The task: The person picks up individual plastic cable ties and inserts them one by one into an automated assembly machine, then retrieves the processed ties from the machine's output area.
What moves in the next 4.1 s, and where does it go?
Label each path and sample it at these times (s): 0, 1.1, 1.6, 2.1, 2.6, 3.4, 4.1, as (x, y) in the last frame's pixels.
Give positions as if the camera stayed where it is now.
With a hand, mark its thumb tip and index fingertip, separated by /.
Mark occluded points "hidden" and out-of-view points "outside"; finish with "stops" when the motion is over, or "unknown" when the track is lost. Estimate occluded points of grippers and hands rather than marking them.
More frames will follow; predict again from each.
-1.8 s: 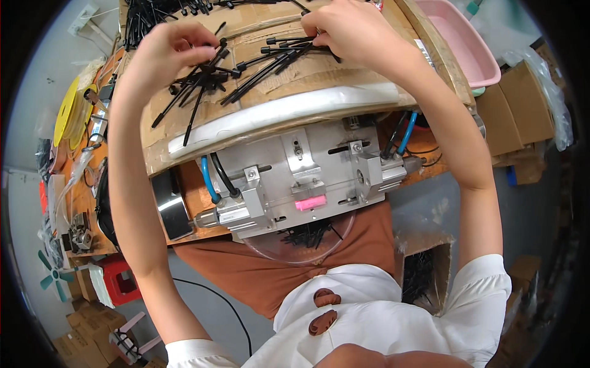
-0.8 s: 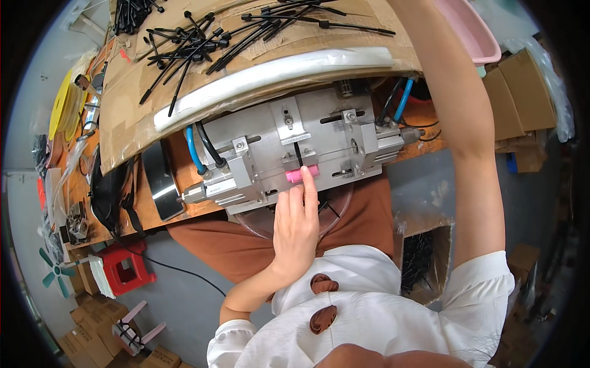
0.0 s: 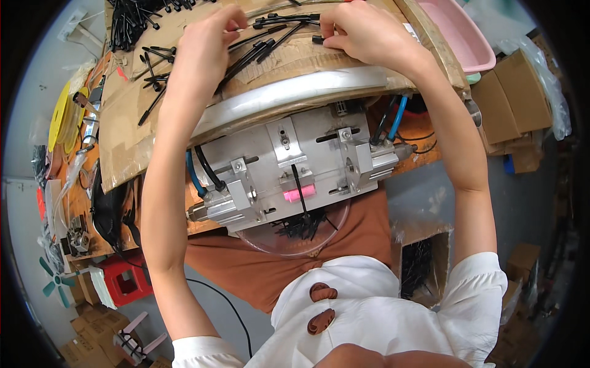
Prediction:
black cable tie: (254, 37) (297, 180) hidden hidden hidden hidden hidden
black cable tie: (323, 40) (401, 103) (302, 187) hidden hidden hidden hidden
black cable tie: hidden hidden hidden (242, 86) (302, 178) (301, 203) hidden
black cable tie: hidden hidden hidden (282, 43) (292, 100) (306, 191) (301, 196)
left hand: (227, 33)/(235, 23) (305, 226)/(302, 189) (221, 46)/(237, 36) (198, 123)/(214, 98) (309, 222)/(307, 189) (246, 76)/(255, 60) (277, 78)/(258, 75)
right hand: (336, 44)/(338, 39) (385, 169)/(392, 144) (311, 223)/(302, 194) (298, 11)/(288, 7) outside (318, 227)/(310, 198) (272, 13)/(270, 8)

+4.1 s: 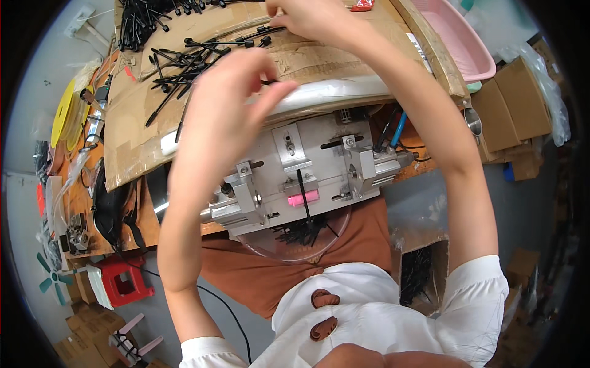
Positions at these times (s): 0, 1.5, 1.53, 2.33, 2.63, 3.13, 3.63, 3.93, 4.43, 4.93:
black cable tie: hidden (231, 48) (234, 57) (308, 193) hidden hidden hidden hidden hidden hidden
black cable tie: hidden hidden hidden (343, 213) (303, 191) hidden hidden hidden hidden hidden
black cable tie: hidden (263, 79) (263, 79) (263, 79) (260, 57) (304, 189) (306, 183) (305, 194) stops
left hand: (285, 82)/(267, 78) (226, 80)/(228, 62) (231, 102)/(233, 77) (287, 176)/(300, 133) (252, 66)/(264, 55) (305, 233)/(306, 198) (301, 225)/(305, 189) (160, 101)/(155, 90) (207, 69)/(209, 58) (235, 61)/(240, 50)
right hand: (281, 19)/(279, 14) (326, 210)/(307, 186) (327, 185)/(306, 157) (341, 224)/(341, 201) (310, 230)/(307, 201) (341, 224)/(350, 184) (333, 182)/(332, 140) (180, 56)/(196, 37) (281, 28)/(276, 21) (322, 7)/(322, 2)

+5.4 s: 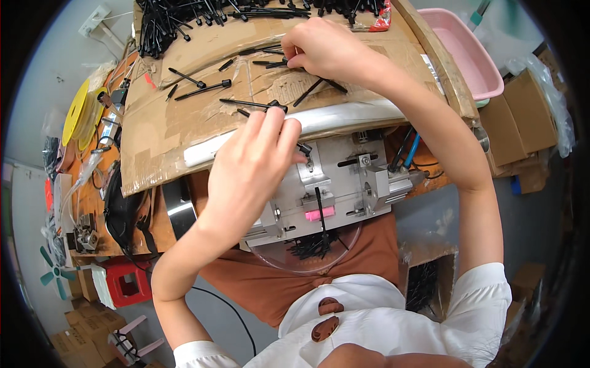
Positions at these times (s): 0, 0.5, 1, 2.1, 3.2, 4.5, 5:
black cable tie: (301, 146) (277, 117) (210, 34) (315, 197) hidden hidden hidden
black cable tie: (281, 63) (335, 31) (302, 26) (429, 124) (325, 211) hidden hidden
black cable tie: (209, 126) (209, 126) (209, 126) (209, 126) (249, 151) hidden hidden
black cable tie: hidden hidden (278, 87) (278, 87) (272, 74) (325, 217) hidden
black cable tie: (203, 90) (203, 90) (203, 90) (203, 90) (203, 90) (221, 112) (318, 201)
left hand: (295, 156)/(282, 134) (278, 126)/(264, 118) (199, 46)/(206, 46) (317, 242)/(319, 208) (273, 203)/(269, 189) (234, 141)/(229, 130) (316, 249)/(321, 209)
right hand: (294, 62)/(295, 55) (331, 9)/(335, 9) (297, 14)/(298, 16) (411, 173)/(414, 145) (287, 83)/(285, 69) (339, 244)/(335, 208) (381, 211)/(388, 178)

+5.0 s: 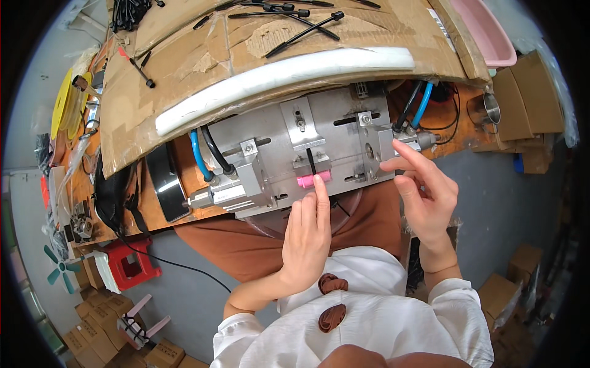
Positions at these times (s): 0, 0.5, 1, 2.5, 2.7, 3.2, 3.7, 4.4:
black cable tie: (141, 72) (120, 88) (223, 162) hidden hidden hidden hidden hidden
black cable tie: (313, 26) (292, 8) hidden hidden hidden hidden hidden hidden
black cable tie: (302, 34) (302, 34) (302, 34) (302, 34) (302, 34) (218, 73) (310, 161) hidden
black cable tie: outside outside outside outside outside outside (434, 33) (315, 170)
left hand: (313, 220)/(316, 175) (124, 115)/(121, 96) (228, 187)/(222, 157) (229, 35)/(246, 16) (262, 11)/(274, 2) (187, 105)/(191, 93) (319, 209)/(317, 177) (306, 232)/(299, 195)
right hand: (385, 178)/(394, 140) outside (365, 5)/(359, 3) (366, 140)/(367, 106) (359, 27)/(355, 12) (347, 10)/outside (466, 84)/(447, 53) (325, 214)/(322, 183)

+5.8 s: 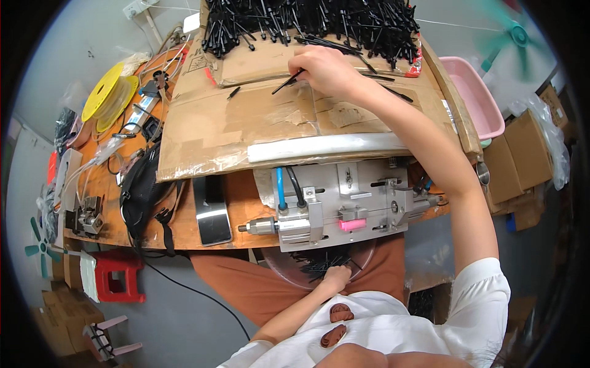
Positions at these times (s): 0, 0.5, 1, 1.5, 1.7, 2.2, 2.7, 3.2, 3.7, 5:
black cable tie: (289, 81) (227, 96) (484, 77) hidden hidden hidden hidden hidden hidden hidden
short black cable tie piece: (234, 92) (232, 92) (487, 84) hidden hidden hidden hidden hidden hidden hidden
bunch of black cable ties: (327, 44) (327, 44) (327, 44) (327, 44) (315, 44) (317, 97) (337, 101) stops
black cable tie: hidden hidden hidden hidden hidden hidden hidden (316, 72) (320, 219) hidden
black cable tie: hidden hidden hidden hidden hidden (390, 110) (390, 110) (382, 105) hidden (360, 222)
left hand: (347, 283)/(344, 276) (350, 284)/(348, 276) (343, 282)/(342, 274) (342, 281)/(340, 280) (342, 281)/(341, 282) (341, 282)/(342, 281) (314, 162)/(327, 151) (287, 90)/(295, 83) (320, 242)/(325, 205) (297, 135)/(310, 128)
right hand: (301, 75)/(298, 73) (244, 88)/(238, 85) (486, 88)/(487, 80) (347, 51)/(349, 47) (324, 52)/(327, 43) (330, 96)/(320, 86) (401, 96)/(393, 86) (381, 108)/(373, 100) (414, 73)/(409, 61) (363, 245)/(362, 216)

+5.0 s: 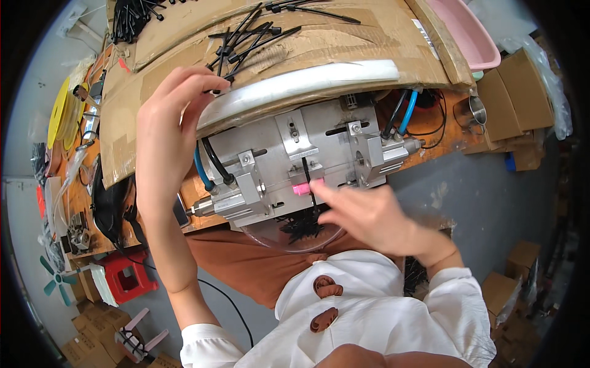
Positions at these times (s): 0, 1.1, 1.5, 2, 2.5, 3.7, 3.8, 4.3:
black cable tie: (221, 63) (311, 187) hidden hidden hidden hidden hidden hidden
black cable tie: (324, 14) (346, 169) (306, 181) (307, 184) hidden hidden hidden hidden
black cable tie: (265, 41) (265, 41) (270, 42) (260, 68) (305, 173) hidden hidden hidden
black cable tie: hidden hidden hidden (246, 54) (246, 54) (287, 149) (302, 173) (308, 182)
black cable tie: hidden hidden hidden hidden (296, 24) (287, 23) (274, 20) (347, 167)
left hand: (205, 99)/(217, 86) (287, 202)/(298, 155) (232, 66)/(248, 52) (233, 111)/(250, 72) (313, 220)/(312, 186) (289, 205)/(288, 160) (309, 221)/(307, 185) (293, 202)/(295, 162)
right hand: (324, 209)/(313, 175) (343, 212)/(346, 181) (317, 221)/(308, 188) (275, 13)/(279, 5) (410, 12)/(402, 5) (299, 21)/(297, 10) (284, 14)/(290, 4) (351, 202)/(349, 175)

